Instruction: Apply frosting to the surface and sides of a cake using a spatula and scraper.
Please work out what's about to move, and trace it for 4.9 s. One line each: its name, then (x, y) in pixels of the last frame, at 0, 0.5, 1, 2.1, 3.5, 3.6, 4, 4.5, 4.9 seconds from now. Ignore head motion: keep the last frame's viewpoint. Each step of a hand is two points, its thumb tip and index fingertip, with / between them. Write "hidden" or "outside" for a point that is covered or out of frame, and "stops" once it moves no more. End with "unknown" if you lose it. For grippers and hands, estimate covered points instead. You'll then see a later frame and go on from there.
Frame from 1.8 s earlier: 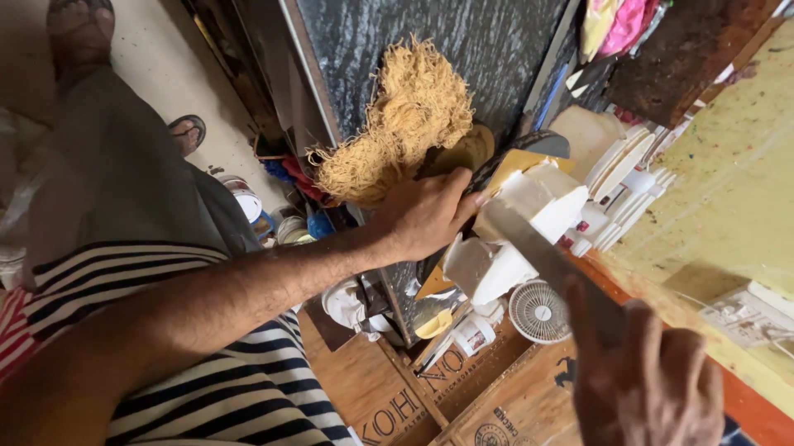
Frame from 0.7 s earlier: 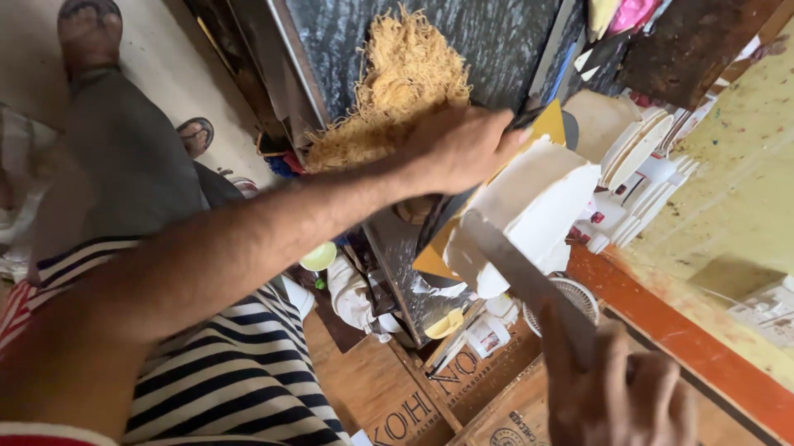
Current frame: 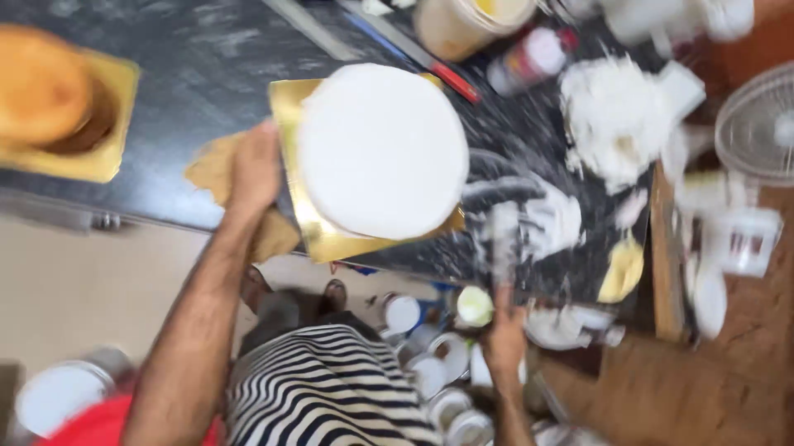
white frosted cake on gold board: (378, 155) (339, 171) (351, 179) (355, 163) (367, 167) (372, 167) (377, 166) stops
dark round cake turntable: (310, 181) (340, 197) (353, 198) (344, 184) (359, 189) (364, 190) (366, 184) stops
blue-handled metal spatula: (502, 266) (464, 275) (456, 259) (495, 297) (515, 215) (507, 214) (473, 201) (391, 223) (467, 202)
left hand: (269, 128)/(283, 133) (259, 182)/(273, 180) (268, 207)/(275, 197) (270, 229)/(274, 222) (342, 285)/(333, 257) (340, 279)/(330, 245) (297, 262)/(291, 214) (313, 269)/(304, 223) (305, 275)/(294, 226)
right hand: (496, 327)/(503, 285) (459, 317)/(472, 298) (460, 287)/(472, 269) (482, 328)/(495, 294) (501, 257)/(510, 228) (497, 265)/(520, 227) (474, 247)/(480, 217) (408, 275)/(406, 242) (474, 251)/(477, 222)

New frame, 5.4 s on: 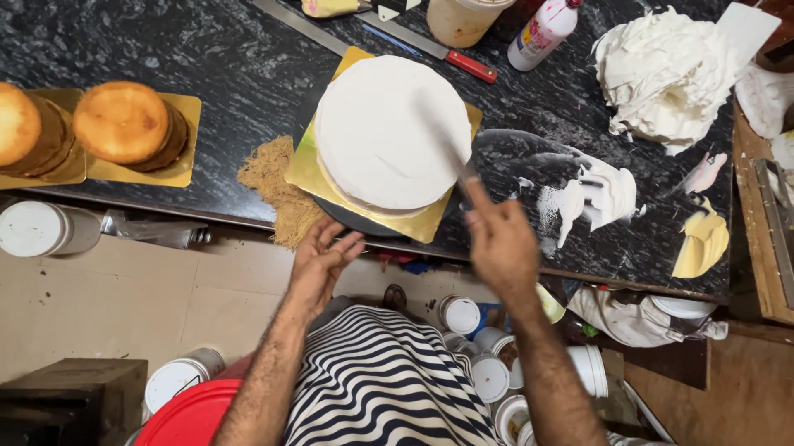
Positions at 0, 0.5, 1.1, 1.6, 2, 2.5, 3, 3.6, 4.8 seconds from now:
blue-handled metal spatula: (457, 159) (393, 197) (419, 188) (457, 171) (462, 162) (415, 182) (398, 205) (439, 180) (429, 184)
left hand: (342, 257)/(338, 214) (358, 270)/(360, 231) (363, 264)/(364, 225) (344, 252)/(318, 210) (328, 247)/(315, 202) (356, 275)/(359, 237) (363, 279)/(377, 239) (322, 197)/(333, 196) (390, 274)/(392, 230)
right hand: (472, 216)/(476, 184) (414, 245)/(408, 211) (440, 239)/(438, 206) (474, 225)/(475, 193) (474, 220)/(475, 187) (439, 237)/(433, 203) (428, 252)/(424, 218) (456, 234)/(454, 199) (445, 240)/(443, 204)

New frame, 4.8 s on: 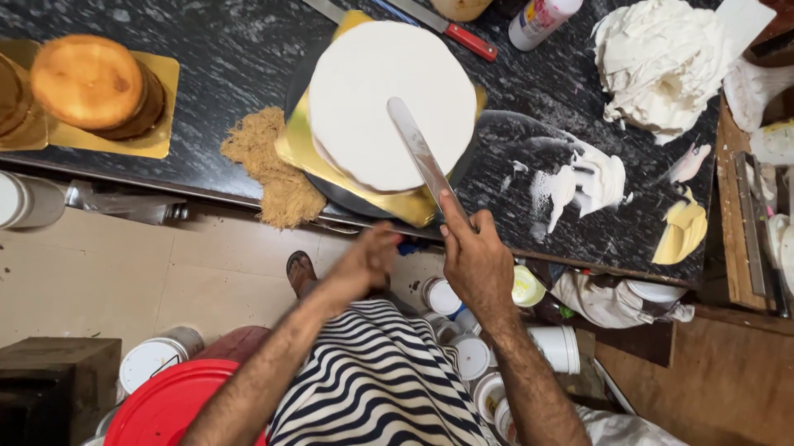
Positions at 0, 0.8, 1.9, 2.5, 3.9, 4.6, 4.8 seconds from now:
white frosted cake on gold board: (391, 109) (398, 108) (401, 111) (398, 130) (399, 114) (390, 135) (388, 126)
dark round cake turntable: (378, 130) (389, 129) (390, 130) (386, 145) (388, 129) (380, 147) (377, 137)
blue-handled metal spatula: (432, 173) (427, 173) (402, 179) (535, 166) (367, 211) (541, 243) (459, 201)
left hand: (383, 263)/(386, 218) (385, 260)/(362, 208) (386, 270)/(383, 219) (345, 212)/(329, 183) (326, 188)/(317, 159) (310, 207)/(307, 176) (308, 216)/(316, 187)
right hand: (445, 231)/(445, 194) (441, 235)/(442, 198) (419, 246)/(421, 207) (535, 223)/(538, 193) (414, 264)/(403, 225) (537, 275)/(556, 257) (464, 252)/(478, 231)

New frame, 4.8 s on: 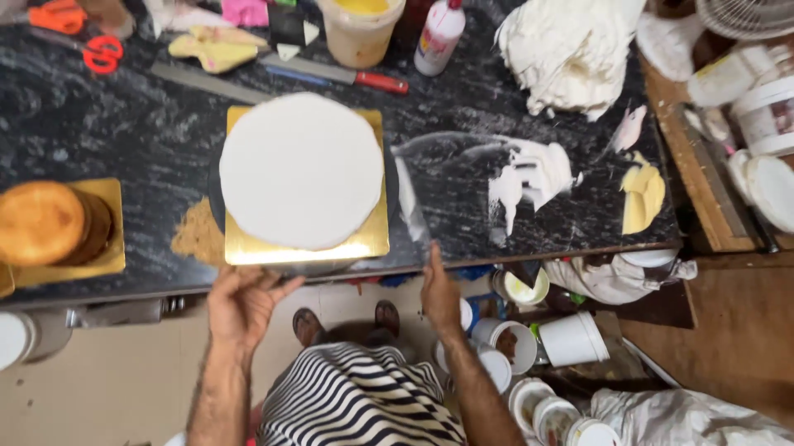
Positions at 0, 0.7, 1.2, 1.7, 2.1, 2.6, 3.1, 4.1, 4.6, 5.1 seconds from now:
white frosted cake on gold board: (301, 172) (299, 183) (309, 224) (285, 171) (285, 171) (285, 171) (285, 171) (277, 165) (278, 175) (271, 177)
dark round cake turntable: (303, 185) (300, 196) (311, 229) (289, 187) (289, 187) (289, 187) (289, 187) (281, 183) (283, 194) (271, 192)
blue-handled metal spatula: (416, 223) (474, 207) stops
black rectangular scraper: (287, 30) (287, 30) (297, 7) (350, 69) (434, 195) (258, 333) (307, 322) (397, 212) (392, 203) (355, 204)
tan stringy rag: (198, 233) (198, 233) (198, 233) (198, 233) (254, 275) (236, 336) (201, 266) (191, 234) stops
left hand: (248, 271)/(253, 243) (246, 283)/(234, 250) (256, 309)/(264, 295) (254, 236)/(207, 206) (252, 233)/(233, 218) (262, 311)/(253, 302) (176, 241)/(173, 236) (296, 284)/(300, 270) (234, 291)/(219, 250) (281, 320)/(279, 264)
right hand: (426, 270)/(436, 246) (411, 131)/(410, 114) (296, 43)/outside (365, 102)/(370, 90) (443, 213)/(452, 203) (266, 334)/(273, 331) (338, 317)/(343, 312) (413, 220)/(429, 197) (416, 223)/(415, 207) (370, 231)/(361, 218)

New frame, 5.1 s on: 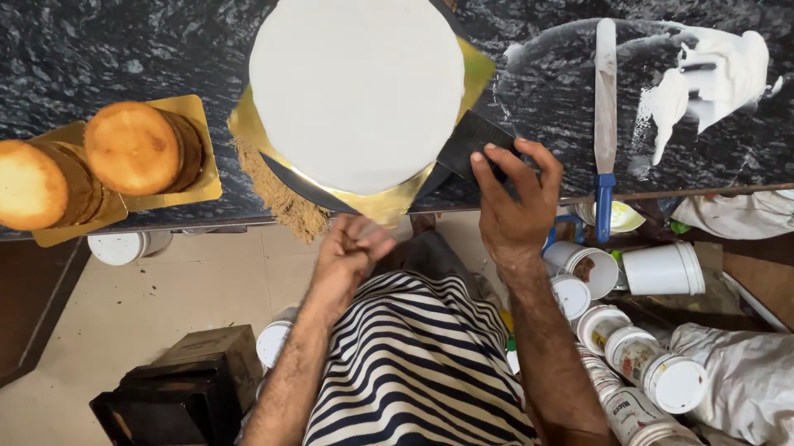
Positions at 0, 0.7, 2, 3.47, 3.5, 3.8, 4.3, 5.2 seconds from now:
white frosted cake on gold board: (356, 94) (361, 94) (362, 95) (362, 92) (362, 92) (360, 92) (359, 91) (392, 99)
dark round cake turntable: (355, 111) (363, 109) (364, 110) (366, 105) (364, 105) (362, 107) (364, 106) (386, 115)
black rectangular scraper: (478, 149) (480, 144) (479, 143) (464, 145) (464, 146) (460, 148) (459, 152) (554, 160)
left hand: (370, 262)/(365, 199) (351, 255)/(332, 198) (330, 247)/(296, 191) (354, 273)/(348, 210) (351, 267)/(340, 204) (352, 269)/(337, 208) (360, 273)/(355, 218) (329, 190)/(346, 180)
right hand: (480, 172)/(473, 157) (482, 166)/(477, 153) (480, 170)/(476, 152) (473, 182)/(470, 156) (473, 182)/(470, 156) (473, 184)/(471, 159) (474, 186)/(473, 159) (537, 191)/(540, 165)

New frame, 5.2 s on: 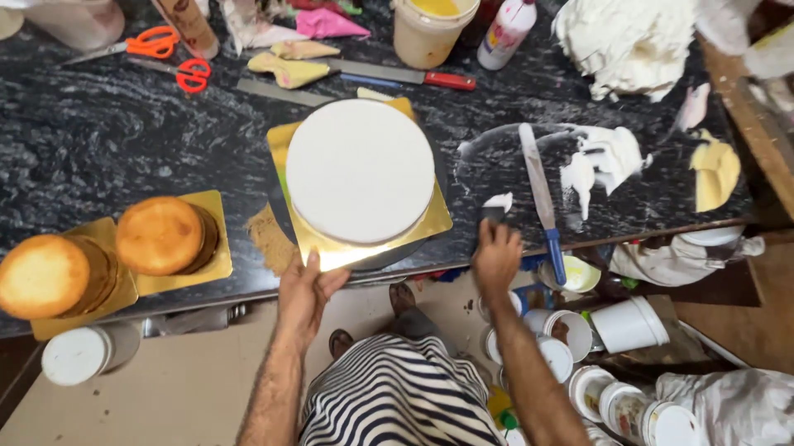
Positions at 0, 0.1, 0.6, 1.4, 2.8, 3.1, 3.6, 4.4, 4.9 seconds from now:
white frosted cake on gold board: (360, 173) (352, 167) (347, 171) (327, 212) (319, 162) (309, 172) (303, 166) (293, 167) (299, 166)
dark round cake turntable: (355, 188) (348, 183) (342, 181) (332, 203) (330, 171) (324, 183) (320, 181) stops
black rectangular scraper: (494, 213) (477, 221) (474, 183) (490, 50) hidden hidden hidden hidden hidden
cream triangular comb scraper: (373, 94) (373, 94) (373, 94) (373, 94) (453, 167) (428, 170) (416, 180) stops
left hand: (311, 251)/(324, 243) (311, 251)/(325, 240) (303, 247)/(308, 238) (277, 264)/(283, 254) (315, 262)/(306, 248) (287, 284)/(265, 249) (358, 323)/(339, 265) (329, 312)/(305, 260) (345, 316)/(326, 265)
right hand: (486, 240)/(484, 219) (470, 244)/(469, 224) (490, 183)/(488, 177) (386, 99)/(405, 67) (475, 189)/(476, 181) (438, 203)/(442, 186) (422, 219)/(427, 199) stops

